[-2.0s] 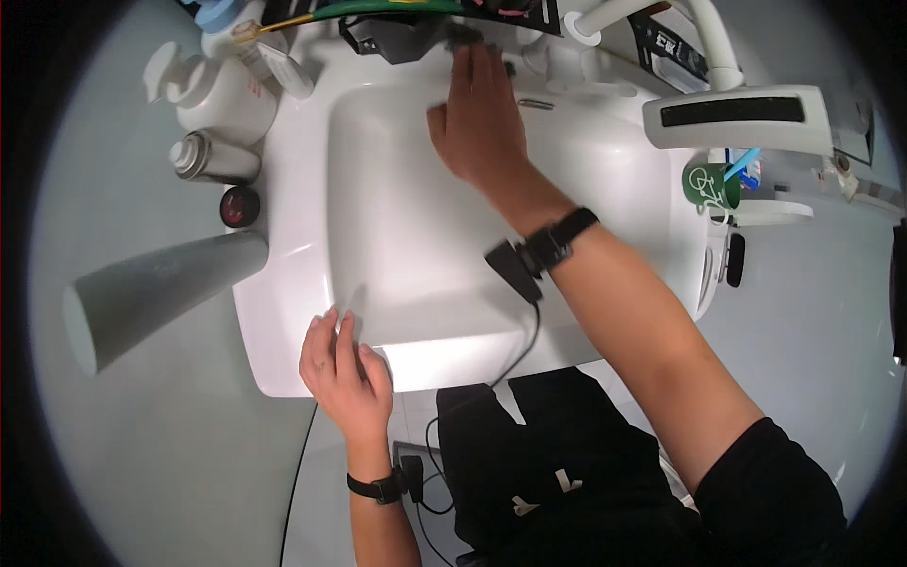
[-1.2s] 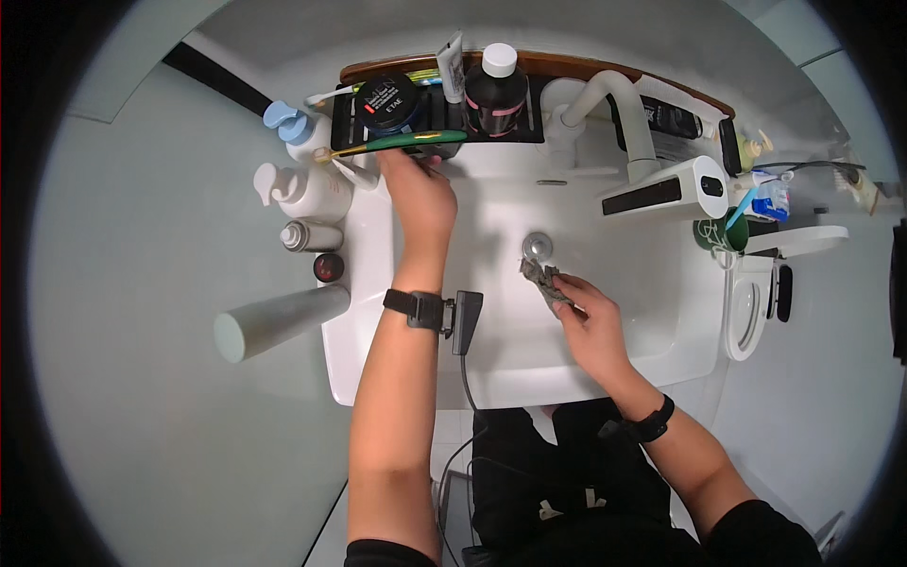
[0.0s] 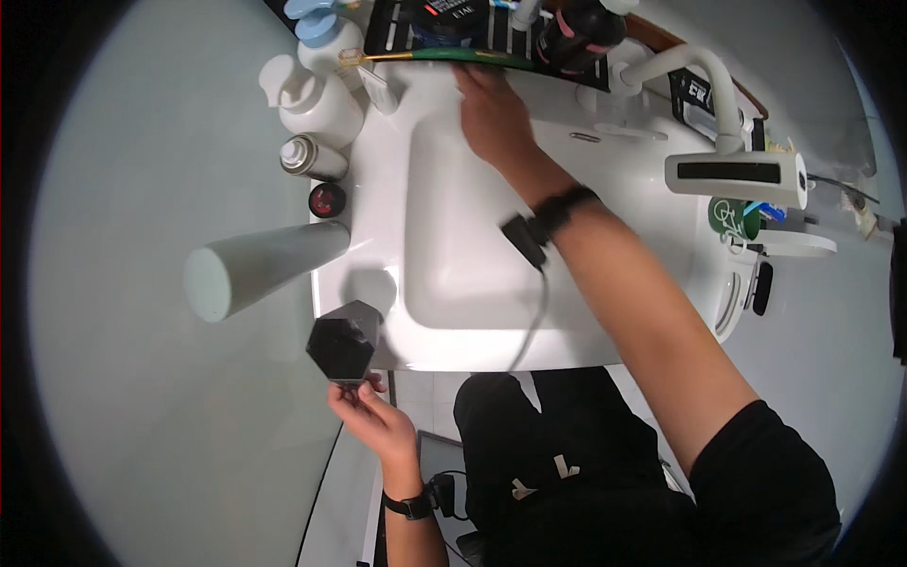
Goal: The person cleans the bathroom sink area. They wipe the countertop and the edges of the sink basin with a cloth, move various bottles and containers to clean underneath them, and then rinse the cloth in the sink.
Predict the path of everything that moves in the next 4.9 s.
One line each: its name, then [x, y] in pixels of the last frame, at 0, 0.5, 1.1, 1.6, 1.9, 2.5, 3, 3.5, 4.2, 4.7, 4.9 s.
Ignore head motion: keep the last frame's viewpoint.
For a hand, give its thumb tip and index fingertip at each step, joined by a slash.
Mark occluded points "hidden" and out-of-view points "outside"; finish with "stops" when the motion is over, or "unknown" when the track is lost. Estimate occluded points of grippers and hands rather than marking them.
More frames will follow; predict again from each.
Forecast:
gray cleaning cloth: [465, 73] [418, 69] [507, 80] [530, 80] [482, 123] [585, 212] [655, 292] [703, 277] [692, 269] [684, 281] [701, 318]
black hexagonal cup: [344, 342] [323, 339] [320, 333] [326, 323] [334, 318] [336, 353] stops
small white tube: [378, 88] [378, 88] [378, 88] [378, 88] [378, 88] [388, 97] [690, 290] [746, 274] [740, 271] stops
tall pale green bottle: [262, 266] [262, 266] [262, 266] [262, 266] [262, 266] [262, 266] [252, 279] [310, 373] [744, 278] [750, 256] [761, 269]
left hand: [358, 384]/[345, 369] [341, 382]/[325, 369] [336, 372]/[323, 359] [341, 366]/[319, 354] [347, 370]/[309, 363] [328, 401]/[254, 383] [280, 262]/[217, 253] [333, 359]/[254, 338] [741, 292]/[742, 260] [744, 279]/[751, 234] [742, 290]/[755, 244]
right hand: [464, 101]/[449, 71] [431, 110]/[412, 83] [499, 110]/[489, 79] [531, 110]/[522, 86] [487, 124]/[482, 117] [376, 123]/[398, 103] [644, 276]/[651, 261] [708, 259]/[713, 261] [694, 258]/[698, 248] [688, 272]/[701, 261] [703, 301]/[711, 304]

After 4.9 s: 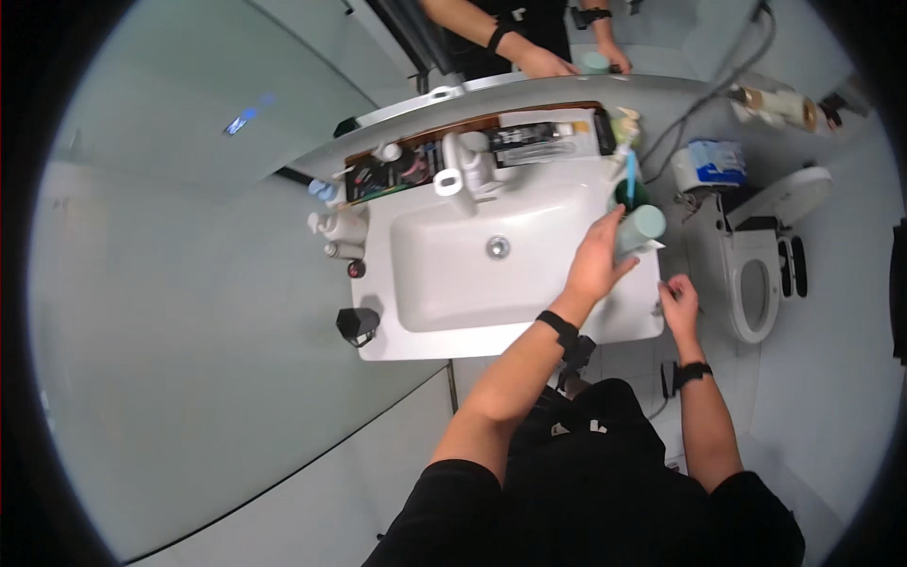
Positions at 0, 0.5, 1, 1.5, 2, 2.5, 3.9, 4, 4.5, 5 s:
gray cleaning cloth: [662, 302] [597, 291] [514, 279] [424, 267] [632, 312] [642, 303] hidden hidden hidden hidden
silver spray can: [343, 251] [343, 251] [335, 250] [404, 249] [654, 292] [659, 278] [652, 274] stops
small dark bottle with red top: [356, 268] [356, 268] [349, 272] [367, 267] [376, 266] [611, 287] [620, 277] stops
white pump bottle: [342, 227] [342, 227] [342, 227] [342, 227] [342, 227] [342, 227] [336, 222] [336, 220] [304, 258] [339, 278]
white bottle with blue pump: [329, 193] [329, 193] [329, 193] [329, 193] [329, 193] [329, 193] [322, 189] [328, 186] [330, 208] [400, 266]
left hand: [633, 255]/[621, 212] [361, 296]/[350, 287] [361, 287]/[347, 274] [373, 275]/[363, 261] [382, 277]/[376, 258] [609, 302]/[613, 274] [332, 217]/[318, 204] [331, 219]/[320, 209] [297, 254]/[287, 248] [319, 287]/[306, 272]
right hand: [659, 285]/[670, 287] [400, 278]/[401, 254] [345, 260]/[342, 240] [407, 264]/[412, 235] [634, 291]/[657, 287] [643, 281]/[667, 270] [326, 190]/[323, 170] [328, 187]/[323, 168] [331, 209]/[328, 192] [405, 279]/[411, 256]

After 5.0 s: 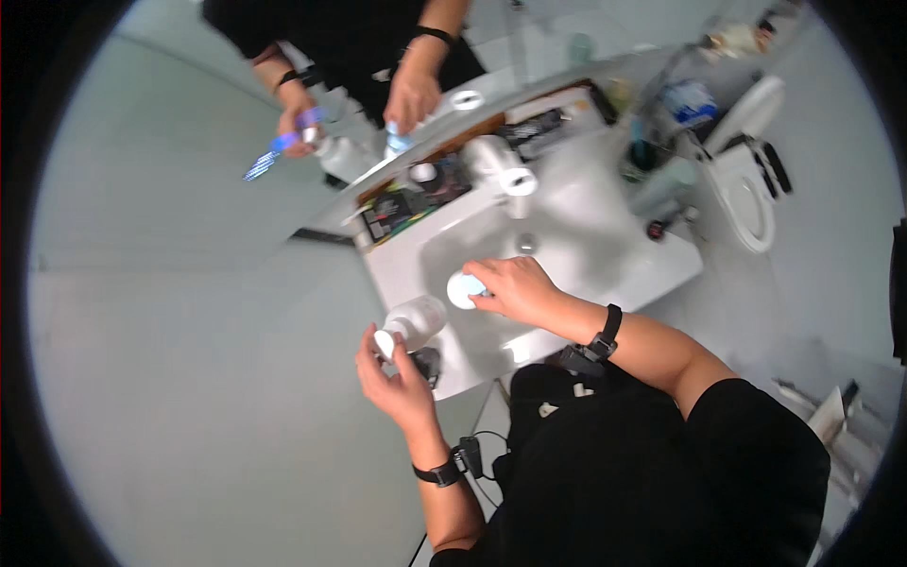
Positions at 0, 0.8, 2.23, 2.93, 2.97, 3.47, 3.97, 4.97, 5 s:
gray cleaning cloth: hidden [722, 273] [665, 286] [673, 319] [672, 319] [669, 323] [669, 336] [444, 303] [429, 302]
black hexagonal cup: [425, 364] [425, 364] [414, 356] [580, 232] [578, 230] [575, 178] [557, 156] hidden hidden
white pump bottle: [411, 323] [663, 261] stops
white bottle with blue pump: [468, 289] [713, 259] [704, 252] stops
left hand: [394, 340]/[373, 330] [658, 270]/[665, 246] [435, 350]/[389, 357] [582, 250]/[569, 212] [579, 250]/[566, 212] [585, 198]/[554, 166] [572, 164]/[536, 154] [480, 404]/[470, 396] [478, 409]/[468, 401]
right hand: [475, 301]/[475, 276] [708, 267]/[719, 251] [666, 248]/[661, 244] [674, 292]/[673, 283] [674, 292]/[673, 283] [666, 299]/[667, 284] [669, 312]/[670, 297] [465, 304]/[454, 294] [446, 302]/[431, 294]

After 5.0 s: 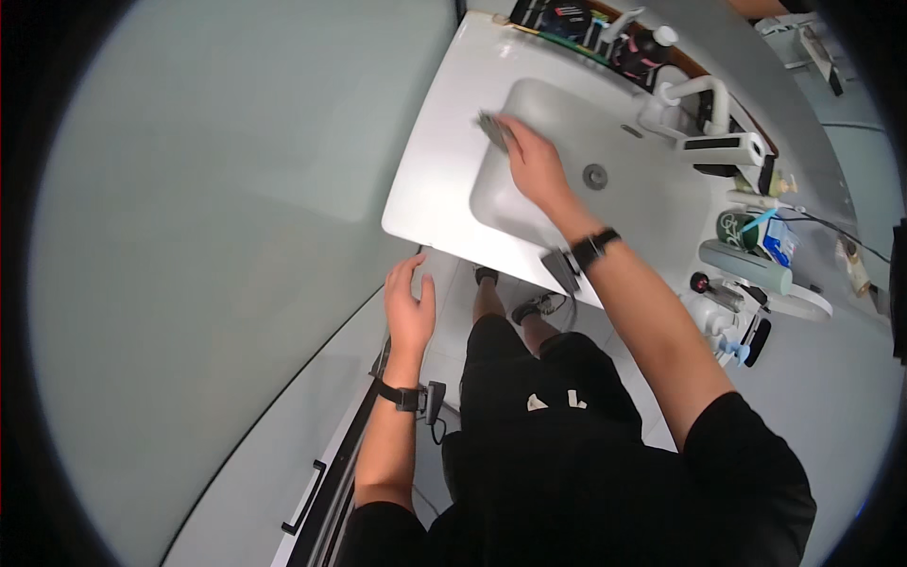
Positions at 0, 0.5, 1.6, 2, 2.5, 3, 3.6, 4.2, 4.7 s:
gray cleaning cloth: [493, 130] [444, 102] [401, 209] [399, 217] [421, 198] [389, 209] [413, 232] [455, 123] [479, 88]
left hand: [431, 277]/[428, 259] [430, 268]/[425, 242] [455, 438]/[455, 423] [457, 473]/[468, 473] [402, 514]/[411, 509] [440, 384]/[444, 388] [431, 366]/[437, 373] [413, 332]/[422, 317] [434, 266]/[430, 227]
right hand: [510, 147]/[503, 126] [453, 137]/[441, 115] [423, 209]/[402, 193] [422, 221]/[397, 208] [445, 212]/[422, 193] [413, 225]/[389, 207] [441, 246]/[415, 230] [480, 160]/[456, 136] [486, 129]/[473, 103]

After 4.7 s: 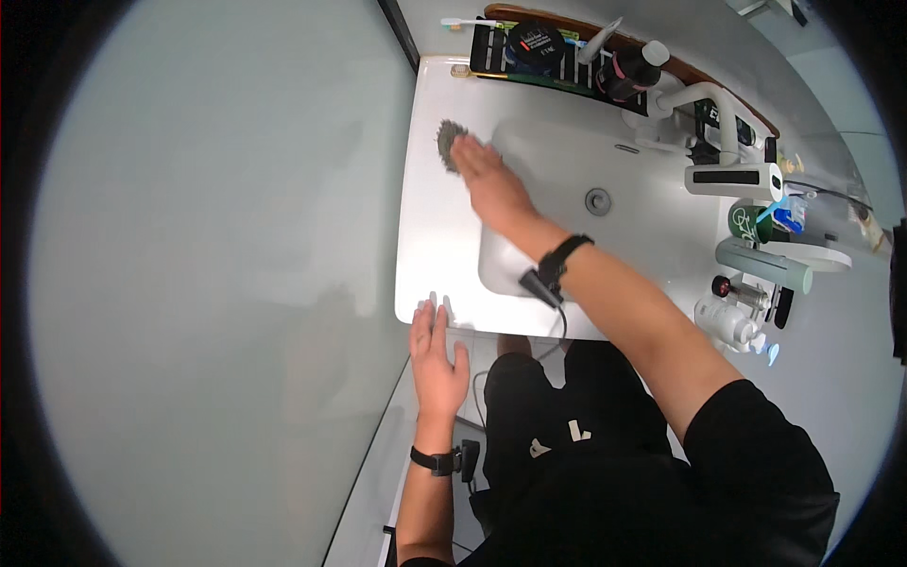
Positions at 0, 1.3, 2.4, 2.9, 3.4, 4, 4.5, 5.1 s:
gray cleaning cloth: [452, 145] [449, 96] [431, 66] [418, 98] [437, 76] [407, 200] [482, 113] [537, 142]
right hand: [471, 188]/[450, 163] [454, 133]/[461, 104] [420, 99]/[430, 72] [419, 121]/[425, 93] [434, 121]/[433, 99] [439, 214]/[423, 195] [509, 149]/[481, 125] [565, 162]/[553, 145]

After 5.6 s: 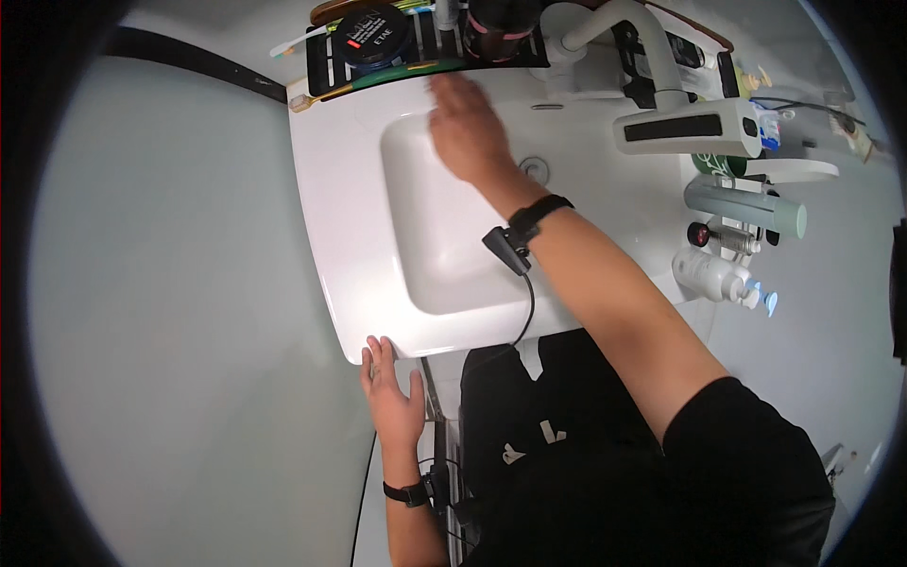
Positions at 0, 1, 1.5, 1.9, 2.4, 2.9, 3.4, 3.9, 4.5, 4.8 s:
gray cleaning cloth: [441, 82] [306, 143] [380, 222] [354, 181] [377, 105] [426, 181] [383, 268] [394, 276] [419, 302] [503, 214]
left hand: [413, 375]/[385, 339] [415, 375]/[389, 340] [416, 373]/[389, 338] [416, 366]/[389, 331] [406, 361]/[386, 333] [400, 370]/[383, 349] [390, 372]/[376, 353] [383, 368]/[372, 349] [374, 353]/[367, 333] [370, 349]/[363, 329]
right hand: [433, 114]/[432, 83] [342, 145]/[313, 141] [413, 216]/[384, 220] [385, 205]/[359, 200] [385, 154]/[358, 139] [427, 172]/[421, 160] [392, 255]/[378, 241] [403, 311]/[391, 312] [429, 346]/[414, 335] [506, 229]/[495, 229]

